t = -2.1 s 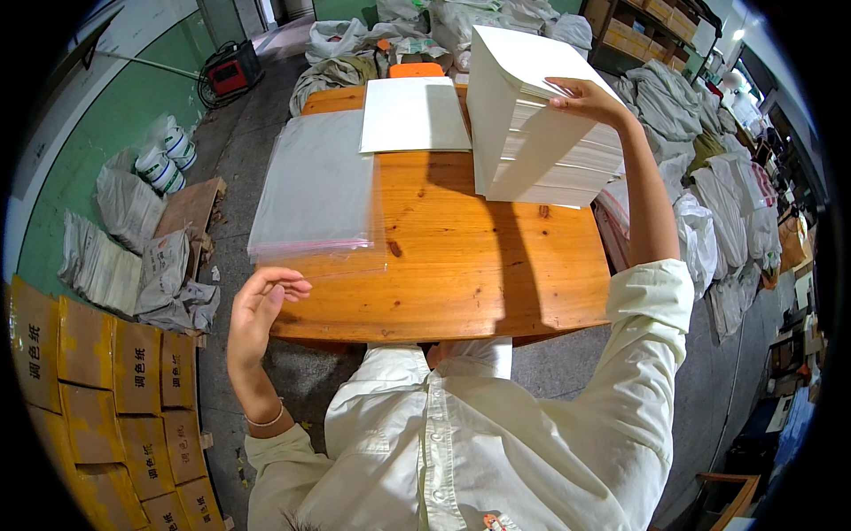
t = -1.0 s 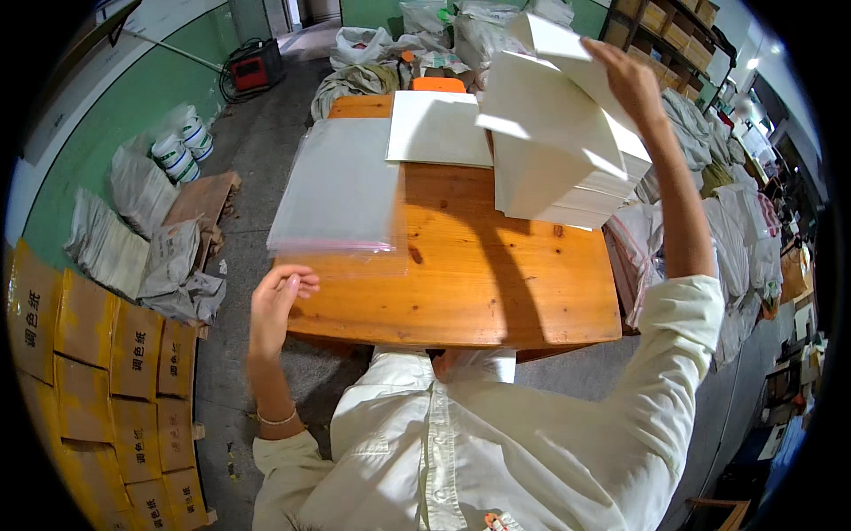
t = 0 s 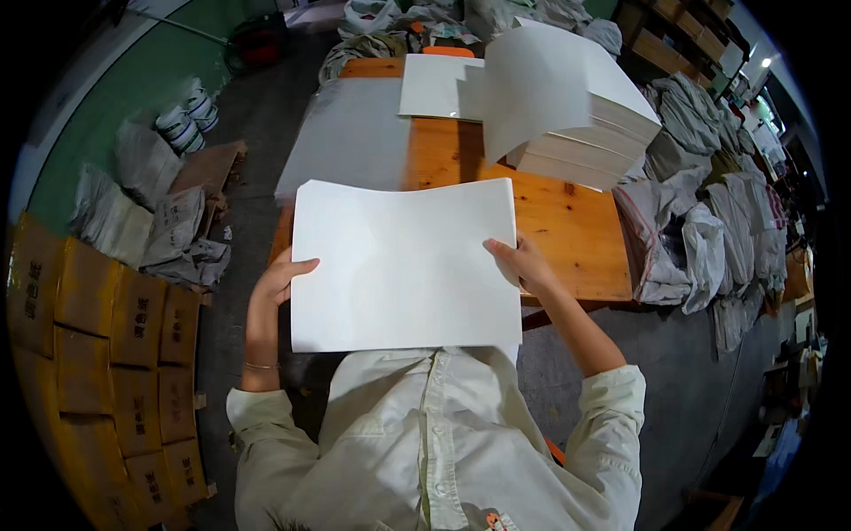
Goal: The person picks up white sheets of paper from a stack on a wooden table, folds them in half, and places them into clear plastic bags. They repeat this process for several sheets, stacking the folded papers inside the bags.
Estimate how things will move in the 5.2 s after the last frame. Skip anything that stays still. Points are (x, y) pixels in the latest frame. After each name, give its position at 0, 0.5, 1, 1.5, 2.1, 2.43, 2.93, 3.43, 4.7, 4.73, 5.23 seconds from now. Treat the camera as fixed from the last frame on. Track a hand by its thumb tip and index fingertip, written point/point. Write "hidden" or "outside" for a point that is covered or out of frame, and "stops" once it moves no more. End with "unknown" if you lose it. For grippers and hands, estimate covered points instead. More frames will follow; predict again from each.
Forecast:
batch of white paper sheets: (406, 268) (410, 257) (407, 287) (417, 261) (428, 262) stops
single white paper sheet: (535, 86) (498, 99) (382, 208) (421, 254) hidden hidden hidden hidden hidden hidden hidden
left hand: (317, 256)/(322, 241) (334, 246)/(335, 231) (291, 244)/(272, 226) (427, 338)/(442, 295) (425, 341)/(437, 297) (481, 343)/(491, 299) (479, 335)/(492, 296) (481, 317)/(490, 303) (478, 318)/(497, 308) (479, 321)/(498, 310) (475, 311)/(482, 304)
right hand: (491, 240)/(491, 238) (489, 146)/(518, 146) (467, 260)/(432, 264) (520, 293)/(490, 288) (532, 303)/(540, 271) (522, 327)/(530, 299) (519, 328)/(527, 303) (504, 329)/(521, 300) (518, 333)/(523, 309) (519, 332)/(523, 308) (516, 326)/(522, 306)

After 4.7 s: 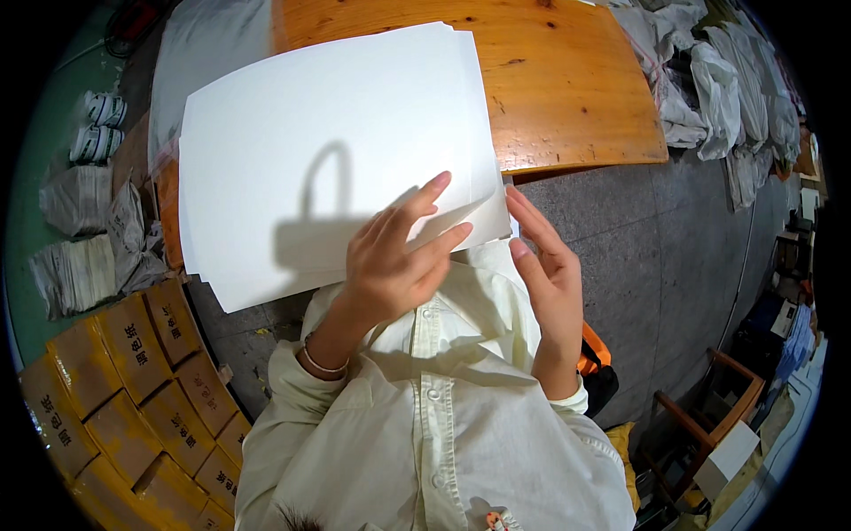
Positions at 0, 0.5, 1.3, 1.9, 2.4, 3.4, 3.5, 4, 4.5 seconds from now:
left hand: (441, 238)/(464, 222) (429, 224)/(435, 214) (456, 251)/(458, 221) (452, 241)/(475, 219) (449, 258)/(474, 222) (442, 262)/(463, 221) (442, 261)/(465, 222) (440, 263)/(455, 217) (424, 232)/(429, 214)
right hand: (510, 245)/(510, 201) (504, 229)/(508, 193) (497, 226)/(506, 183) (509, 231)/(507, 199) (526, 235)/(515, 201) (518, 226)/(490, 221) (510, 215)/(490, 202) (485, 225)/(489, 189) (486, 228)/(489, 190)

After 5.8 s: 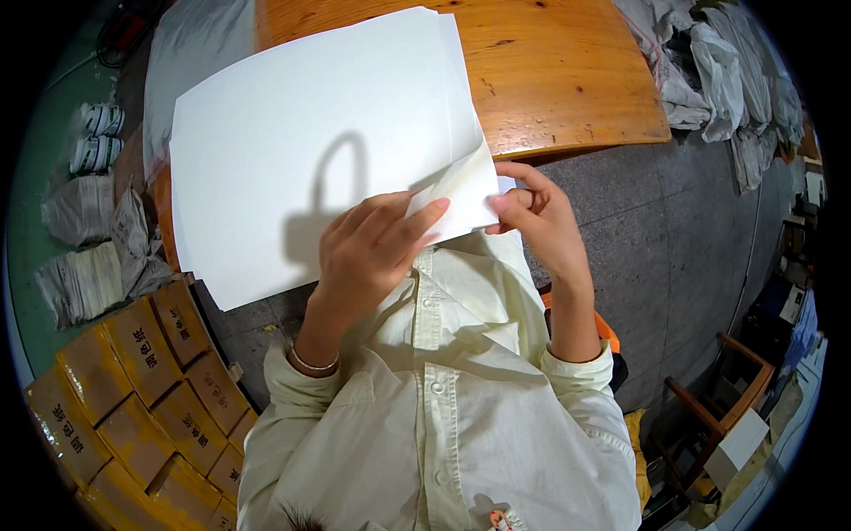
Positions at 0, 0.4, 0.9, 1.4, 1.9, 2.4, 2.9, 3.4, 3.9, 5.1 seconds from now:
left hand: (420, 235)/(442, 203) (430, 250)/(454, 217) (427, 254)/(456, 210) (421, 256)/(440, 207) (424, 260)/(444, 208) (388, 212)/(399, 185) (402, 218)/(433, 190) (431, 251)/(452, 199) (427, 251)/(447, 197) (427, 249)/(443, 204)
right hand: (490, 199)/(486, 173) (526, 188)/(506, 170) (538, 192)/(510, 176) (504, 199)/(481, 192) (479, 212)/(487, 179) (488, 211)/(494, 164) (521, 184)/(519, 152) (479, 215)/(482, 173) (470, 204)/(479, 172) (483, 210)/(487, 169)

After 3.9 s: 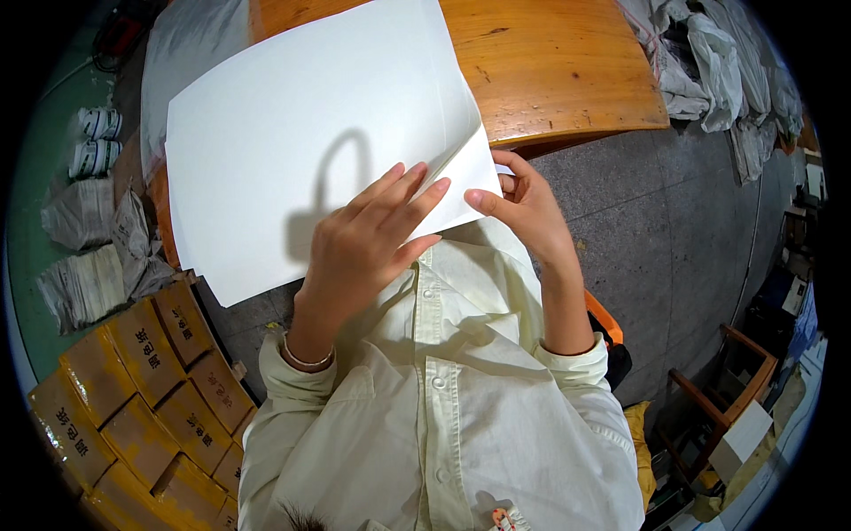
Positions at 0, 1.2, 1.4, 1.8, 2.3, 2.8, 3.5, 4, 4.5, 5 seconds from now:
left hand: (425, 241)/(444, 184) (426, 239)/(440, 191) (418, 219)/(424, 191) (402, 208)/(408, 187) (413, 230)/(443, 192) (427, 242)/(443, 188) (398, 215)/(444, 192) (414, 218)/(430, 195) (410, 223)/(446, 191) (427, 245)/(446, 201)
right hand: (468, 192)/(477, 160) (481, 198)/(484, 157) (489, 204)/(487, 157) (485, 199)/(487, 158) (477, 192)/(484, 157) (481, 198)/(487, 158) stops

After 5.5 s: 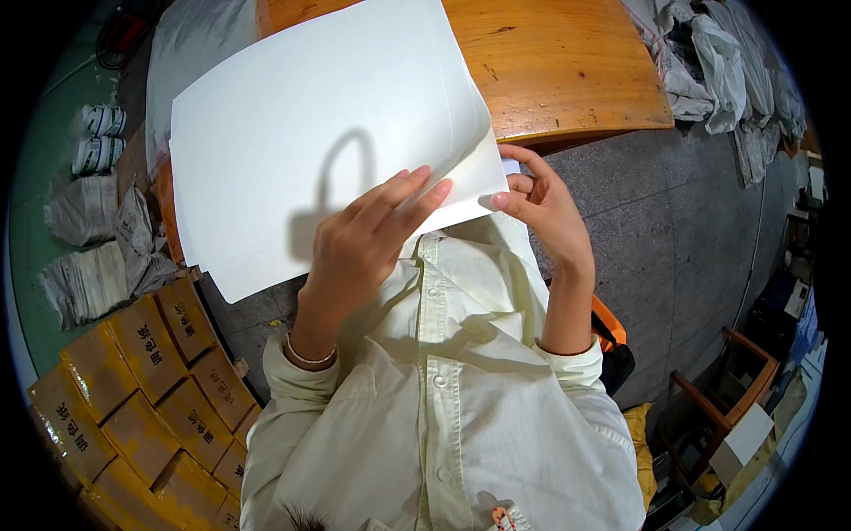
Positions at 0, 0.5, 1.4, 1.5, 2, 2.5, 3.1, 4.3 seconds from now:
batch of white paper sheets: (328, 139) (330, 140) (329, 142) (329, 142) (330, 142) (330, 142) (328, 144) (343, 168)
left hand: (408, 218)/(445, 189) (434, 236)/(457, 195) (420, 230)/(446, 198) (410, 217)/(441, 197) (422, 228)/(453, 204) (427, 233)/(453, 209) (404, 219)/(444, 199) (104, 146)/(113, 112)
right hand: (489, 193)/(493, 152) (483, 191)/(493, 155) (485, 194)/(493, 155) (487, 197)/(493, 155) (482, 193)/(492, 155) (484, 194)/(490, 156) (542, 117)/(478, 149) (491, 8)/outside

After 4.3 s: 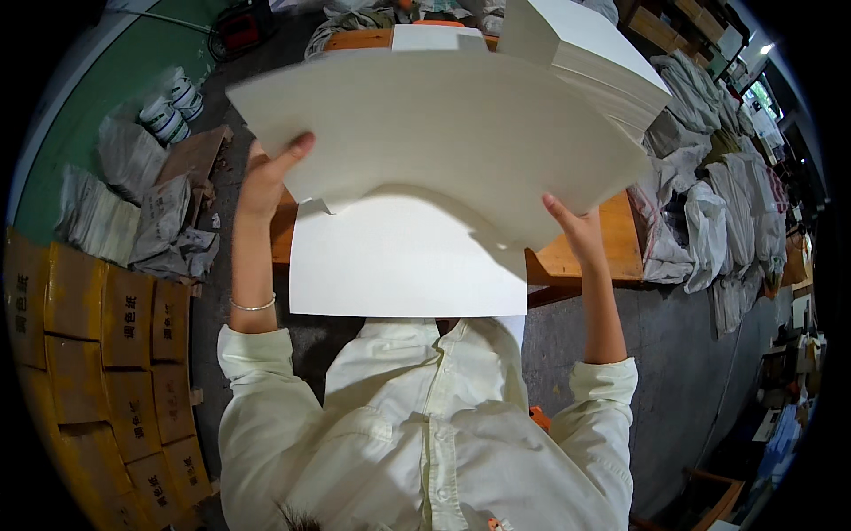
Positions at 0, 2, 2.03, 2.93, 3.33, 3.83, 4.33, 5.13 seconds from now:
thin sheaf of white paper: (432, 133) (443, 129) (442, 131) (438, 122) (439, 127) (492, 239) (490, 259) (491, 266)
clear plastic bag: (367, 112) (367, 112) (367, 112) (367, 112) (367, 112) (331, 108) stops
left hand: (304, 135)/(304, 115) (326, 146)/(326, 131) (326, 146)/(326, 132) (322, 154)/(323, 138) (342, 153)/(338, 139) (270, 169)/(260, 175) (272, 167)/(263, 183) (273, 74)/(271, 90)
right hand: (549, 192)/(551, 181) (539, 179)/(539, 166) (539, 180)/(540, 167) (601, 124)/(583, 109) (550, 184)/(546, 176) (579, 280)/(576, 272) (568, 316)/(563, 304) (561, 326)/(556, 315)

